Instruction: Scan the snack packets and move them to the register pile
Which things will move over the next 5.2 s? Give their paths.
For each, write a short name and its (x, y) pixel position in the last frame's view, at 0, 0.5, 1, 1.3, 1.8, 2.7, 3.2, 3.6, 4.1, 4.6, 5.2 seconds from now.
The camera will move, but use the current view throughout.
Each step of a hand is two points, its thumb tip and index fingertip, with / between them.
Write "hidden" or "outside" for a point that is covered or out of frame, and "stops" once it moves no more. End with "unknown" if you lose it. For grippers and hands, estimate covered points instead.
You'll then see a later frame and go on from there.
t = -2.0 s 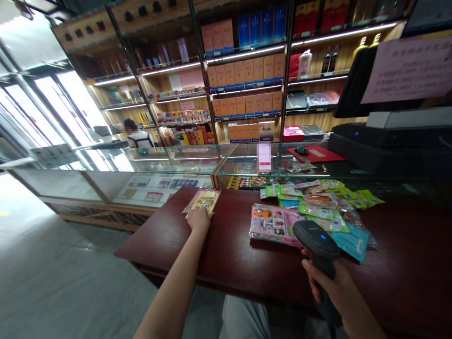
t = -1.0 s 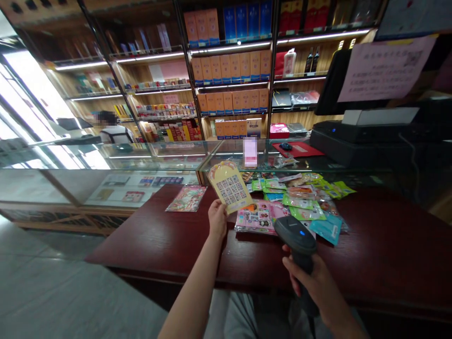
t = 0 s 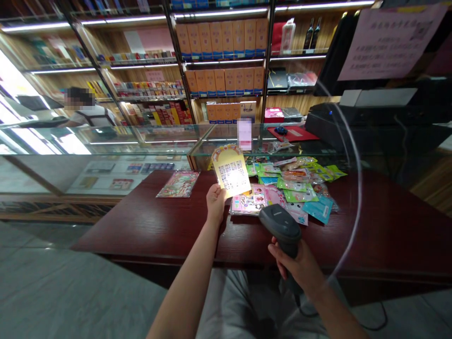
black handheld barcode scanner: (282, 229) (285, 234) (283, 238) (280, 237) (274, 223) (265, 216) (297, 222) (305, 222) (299, 220) (295, 217) (294, 223)
yellow printed packet: (231, 170) (227, 169) (224, 169) (224, 169) (227, 170) (228, 171) (244, 179) (256, 197) stops
left hand: (227, 189)/(225, 188) (223, 187)/(222, 186) (221, 187)/(220, 185) (221, 187)/(220, 184) (222, 187)/(220, 184) (223, 188)/(221, 185) (229, 194)/(232, 184) (248, 211)/(254, 203) (214, 190)/(212, 182) (189, 194)/(183, 194) (187, 199)/(190, 201)
right hand: (268, 243)/(273, 245) (270, 249)/(275, 250) (268, 254)/(276, 259) (266, 252)/(274, 258) (258, 241)/(270, 244) (253, 229)/(257, 228) (280, 232)/(281, 231) (287, 231)/(287, 229) (282, 229)/(283, 228) (279, 228)/(280, 226) (277, 235)/(277, 235)

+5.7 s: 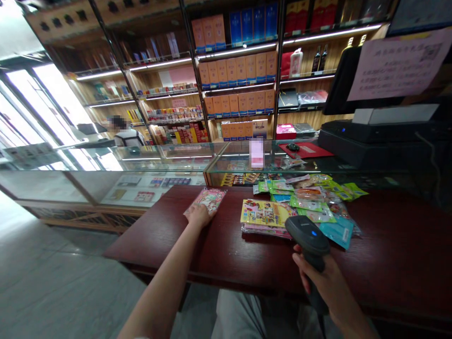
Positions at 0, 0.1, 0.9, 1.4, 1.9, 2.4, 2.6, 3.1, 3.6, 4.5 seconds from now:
black handheld barcode scanner: (309, 241) (308, 241) (304, 240) (302, 243) (287, 237) (287, 235) (293, 238) (320, 244) (325, 242) (312, 222)
pink patterned packet: (206, 202) (206, 202) (215, 185) (233, 182) (239, 183) (240, 182) (235, 180) (255, 186) (267, 212) (269, 211)
left hand: (216, 211)/(203, 209) (215, 211)/(206, 210) (203, 195)/(205, 198) (231, 198)/(230, 196) (235, 200)/(234, 197) (234, 199)/(234, 196) (232, 199)/(232, 195) (236, 206)/(243, 195) (251, 225)/(262, 215) (267, 210)/(264, 213)
right hand: (293, 252)/(293, 251) (292, 252)/(293, 251) (288, 251)/(289, 252) (287, 259)/(292, 261) (271, 253)/(279, 252) (273, 248)/(279, 249) (278, 251)/(283, 249) (301, 254)/(303, 254) (306, 250)/(307, 250) (299, 231)/(300, 231)

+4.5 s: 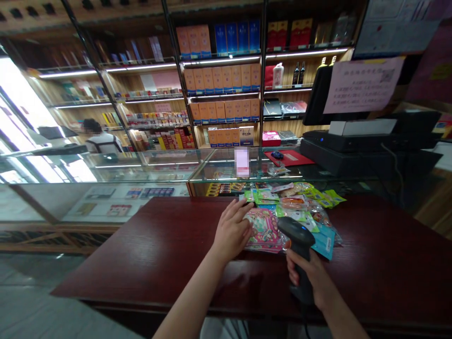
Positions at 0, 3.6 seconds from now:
black handheld barcode scanner: (298, 237) (339, 203)
left hand: (252, 227)/(250, 230) (239, 163)/(232, 164)
right hand: (285, 249)/(286, 247) (345, 212)/(340, 200)

